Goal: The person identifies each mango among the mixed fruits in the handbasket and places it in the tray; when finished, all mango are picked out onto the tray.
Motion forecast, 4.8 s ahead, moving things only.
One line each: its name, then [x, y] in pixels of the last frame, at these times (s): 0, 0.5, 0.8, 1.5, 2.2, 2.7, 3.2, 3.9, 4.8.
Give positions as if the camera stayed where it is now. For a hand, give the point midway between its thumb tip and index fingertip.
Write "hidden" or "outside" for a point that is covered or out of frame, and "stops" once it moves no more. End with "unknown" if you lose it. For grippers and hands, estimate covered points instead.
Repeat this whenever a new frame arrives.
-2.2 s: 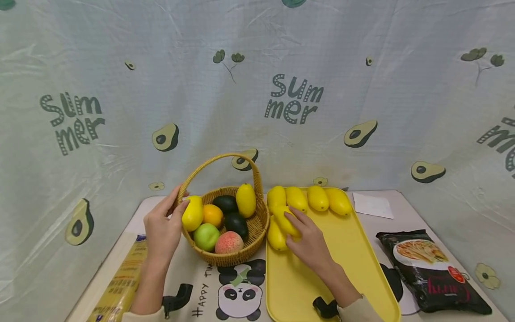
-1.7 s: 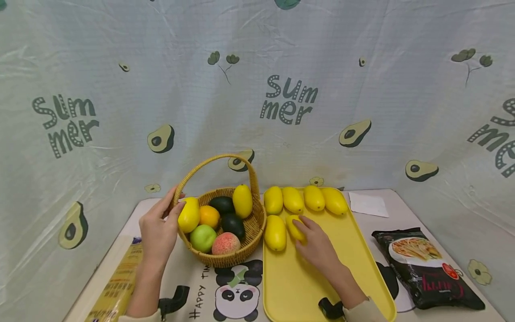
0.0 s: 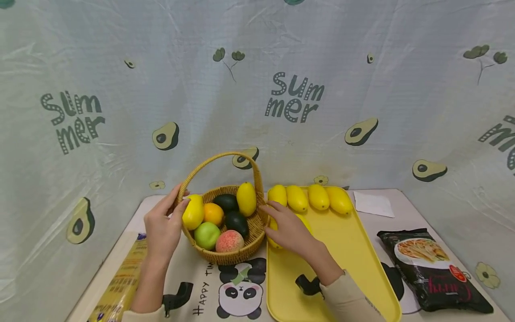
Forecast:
yellow mango: [246, 199] [245, 200] [242, 200] [242, 203] [254, 202] [269, 201] [294, 207] [323, 218] [324, 224]
right hand: [259, 218] [242, 195] [236, 192] [236, 199] [250, 199] [265, 200] [291, 206] [320, 217] [325, 224]

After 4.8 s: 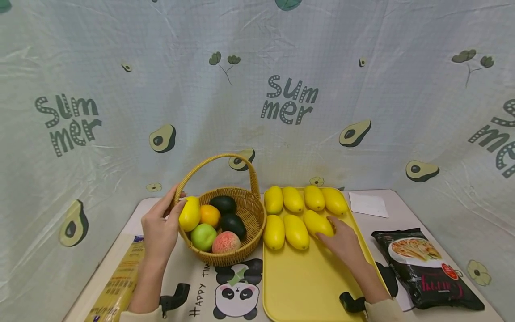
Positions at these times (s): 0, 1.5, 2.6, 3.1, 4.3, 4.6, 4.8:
yellow mango: [190, 213] [190, 213] [187, 213] [192, 209] [229, 205] [254, 204] [274, 205]
right hand: [320, 224] [221, 218] [178, 219] [182, 214] [230, 209] [255, 208] [275, 209]

